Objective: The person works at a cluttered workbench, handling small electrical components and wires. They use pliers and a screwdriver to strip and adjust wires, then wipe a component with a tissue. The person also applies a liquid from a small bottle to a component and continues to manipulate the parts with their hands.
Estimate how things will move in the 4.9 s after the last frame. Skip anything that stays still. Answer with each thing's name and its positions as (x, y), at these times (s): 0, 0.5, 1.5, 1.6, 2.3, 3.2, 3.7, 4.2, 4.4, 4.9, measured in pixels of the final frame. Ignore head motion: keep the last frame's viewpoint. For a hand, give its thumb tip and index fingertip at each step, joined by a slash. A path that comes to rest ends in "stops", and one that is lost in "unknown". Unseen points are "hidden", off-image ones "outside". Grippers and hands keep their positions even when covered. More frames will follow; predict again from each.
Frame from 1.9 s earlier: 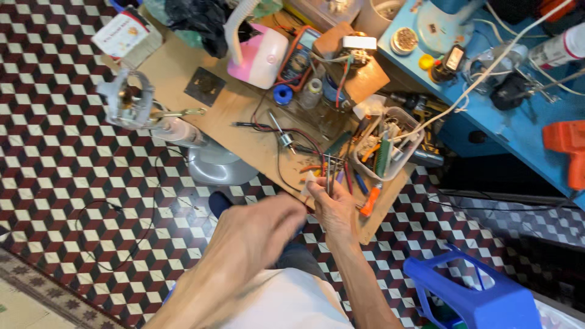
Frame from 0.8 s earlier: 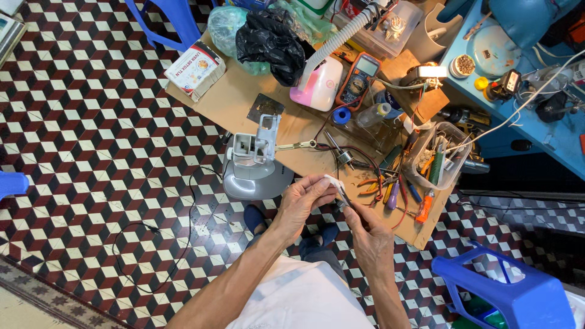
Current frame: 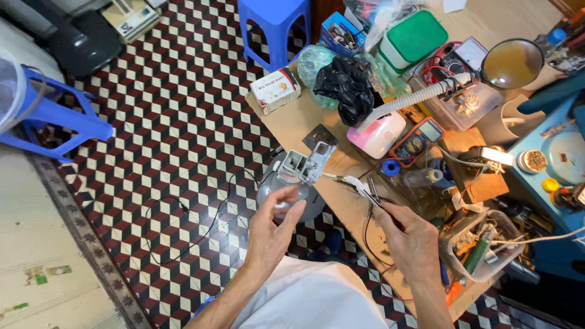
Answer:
metal tweezers: (373, 200) (350, 177) (331, 176) (331, 176) (318, 171) (322, 169) (313, 166) (321, 168) stops
small white tissue wad: (357, 185) (328, 163) (322, 166) (322, 166) hidden hidden hidden hidden hidden hidden
left hand: (301, 208)/(295, 189) (312, 170)/(300, 141) (314, 176)/(303, 147) (313, 177)/(303, 147) (310, 175)/(301, 146) (313, 176)/(303, 145) (311, 177)/(302, 146) (314, 180)/(305, 147) (314, 181)/(306, 148) (317, 184)/(305, 151)
right hand: (380, 212)/(382, 205) (354, 181)/(355, 178) (335, 184)/(338, 182) (335, 185)/(338, 182) (326, 173)/(321, 183) (326, 185)/(330, 166) (316, 170)/(311, 177) (327, 181)/(326, 170) (320, 174)/(315, 176) (326, 175)/(328, 174)

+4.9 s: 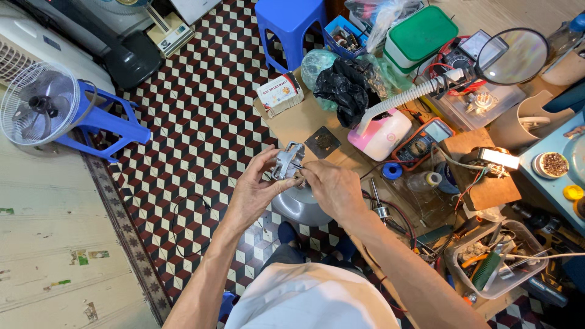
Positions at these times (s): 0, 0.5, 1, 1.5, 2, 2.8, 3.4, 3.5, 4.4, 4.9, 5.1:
metal tweezers: (299, 167) (323, 184) (373, 229) outside (476, 313) (537, 327) (521, 302) (533, 312) (534, 328) outside outside
small white tissue wad: hidden (313, 174) (366, 213) (426, 324) (470, 297) (531, 310) (518, 288) (529, 299) (535, 314) outside outside
left hand: (291, 183)/(283, 150) (290, 180)/(281, 146) (279, 201)/(264, 158) (350, 308)/(359, 289) (373, 247)/(368, 252) (426, 239)/(425, 239) (386, 222)/(384, 218) (377, 227)/(377, 231) (447, 257)/(448, 247) outside outside
right hand: (306, 175)/(309, 174) (329, 183)/(323, 194) (378, 237)/(367, 243) outside (479, 325)/(487, 321) outside/(535, 328) (523, 313)/(522, 307) (532, 320)/(529, 313) outside outside outside

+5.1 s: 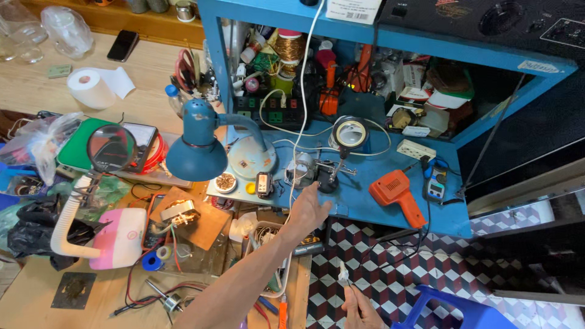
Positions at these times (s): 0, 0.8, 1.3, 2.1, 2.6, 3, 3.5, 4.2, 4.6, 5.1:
metal tweezers: (348, 283) (359, 276) (358, 268) (359, 257) (251, 267) (232, 279) (226, 286) (216, 302) (174, 281) hidden
small white tissue wad: (344, 273) (354, 266) (354, 259) (353, 247) (242, 266) (221, 281) (217, 288) (200, 294) hidden hidden
grey metal motor end cover with white wire: (301, 170) (301, 170) (302, 171) (276, 218) (236, 266) (219, 280) (217, 284) (197, 289) (168, 278) (147, 262)
left hand: (329, 204)/(316, 184) (314, 170)/(308, 152) (314, 167)/(289, 158) (251, 212)/(269, 199) (210, 261)/(232, 252) (192, 277)/(210, 267) (191, 281)/(204, 265) (175, 284)/(182, 267) (148, 265)/(167, 264) (147, 277)/(142, 243)
right hand: (350, 291)/(350, 287) (363, 281)/(360, 280) (360, 276)/(359, 272) (361, 265)/(360, 256) (262, 272)/(260, 262) (237, 282)/(248, 282) (230, 289)/(243, 289) (213, 294)/(217, 305) (187, 295)/(175, 277) (171, 279)/(169, 284)

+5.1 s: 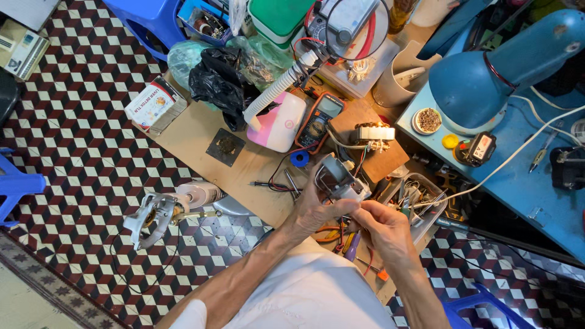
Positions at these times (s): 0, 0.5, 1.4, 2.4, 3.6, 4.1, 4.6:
metal tweezers: hidden hidden hidden (370, 243) (364, 251) (381, 238) (330, 212)
grey metal motor end cover with white wire: (340, 182) (349, 178) (345, 196) (353, 199) (355, 220) (263, 165) (267, 170)
left hand: (352, 206)/(334, 158) (367, 207)/(342, 151) (352, 211)/(338, 164) (365, 219)/(338, 162) (365, 233)/(340, 176) (241, 146)/(257, 143) (244, 157)/(267, 156)
right hand: (357, 210)/(350, 212) (363, 217)/(372, 209) (360, 229)/(352, 228) (356, 239)/(365, 224) (369, 250)/(358, 260) (391, 246)/(379, 255) (337, 224)/(335, 222)

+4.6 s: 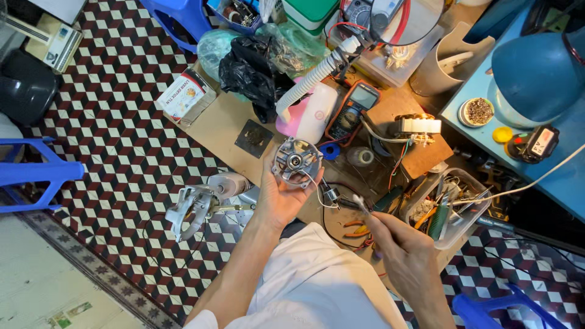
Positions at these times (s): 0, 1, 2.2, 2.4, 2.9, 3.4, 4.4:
metal tweezers: (366, 209) (310, 184) hidden hidden (479, 306) (436, 251) hidden
small white tissue wad: (358, 200) (301, 174) hidden hidden (476, 290) (436, 241) hidden
grey metal motor end cover with white wire: (297, 163) (306, 174) (483, 257) (489, 261) (460, 235) (339, 204) (320, 212)
left hand: (273, 149)/(297, 148) (285, 162)/(300, 162) (491, 288)/(477, 229) (500, 292)/(483, 229) (467, 244)/(462, 222) (321, 186)/(342, 191) (301, 196)/(323, 201)
right hand: (374, 223)/(371, 221) (314, 191)/(322, 192) (472, 282)/(464, 287) (484, 291)/(478, 289) (482, 318)/(477, 310) (437, 259)/(426, 261) (440, 212)/(444, 214)

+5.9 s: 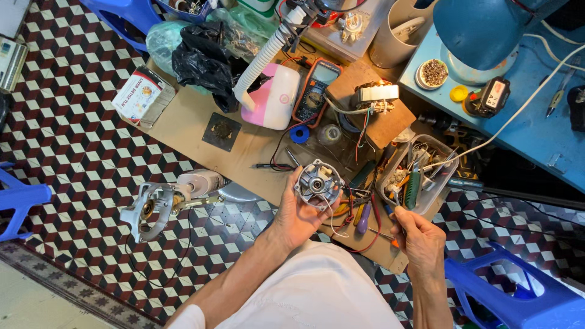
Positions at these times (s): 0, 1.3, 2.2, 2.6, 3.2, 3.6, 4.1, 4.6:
metal tweezers: (395, 205) (469, 154) (357, 167) (359, 168) (350, 177) (367, 202) (456, 250) (501, 242)
small white tissue wad: hidden (465, 146) (356, 157) (358, 159) (350, 168) (367, 192) (462, 241) (505, 231)
grey metal motor end cover with white wire: (318, 185) (352, 206) (283, 226) (265, 238) (267, 206) (275, 196) (511, 164) (569, 147)
left hand: (298, 168)/(326, 175) (332, 197)/(357, 198) (262, 219)/(288, 216) (246, 229)/(271, 228) (265, 196)/(274, 197) (279, 190)/(280, 190) (522, 197)/(506, 128) (550, 170)/outside
right hand: (399, 210)/(391, 217) (470, 162)/(470, 158) (359, 170)/(357, 173) (359, 172)/(358, 174) (351, 186)/(351, 186) (366, 210)/(363, 210) (449, 258)/(443, 255) (497, 250)/(489, 248)

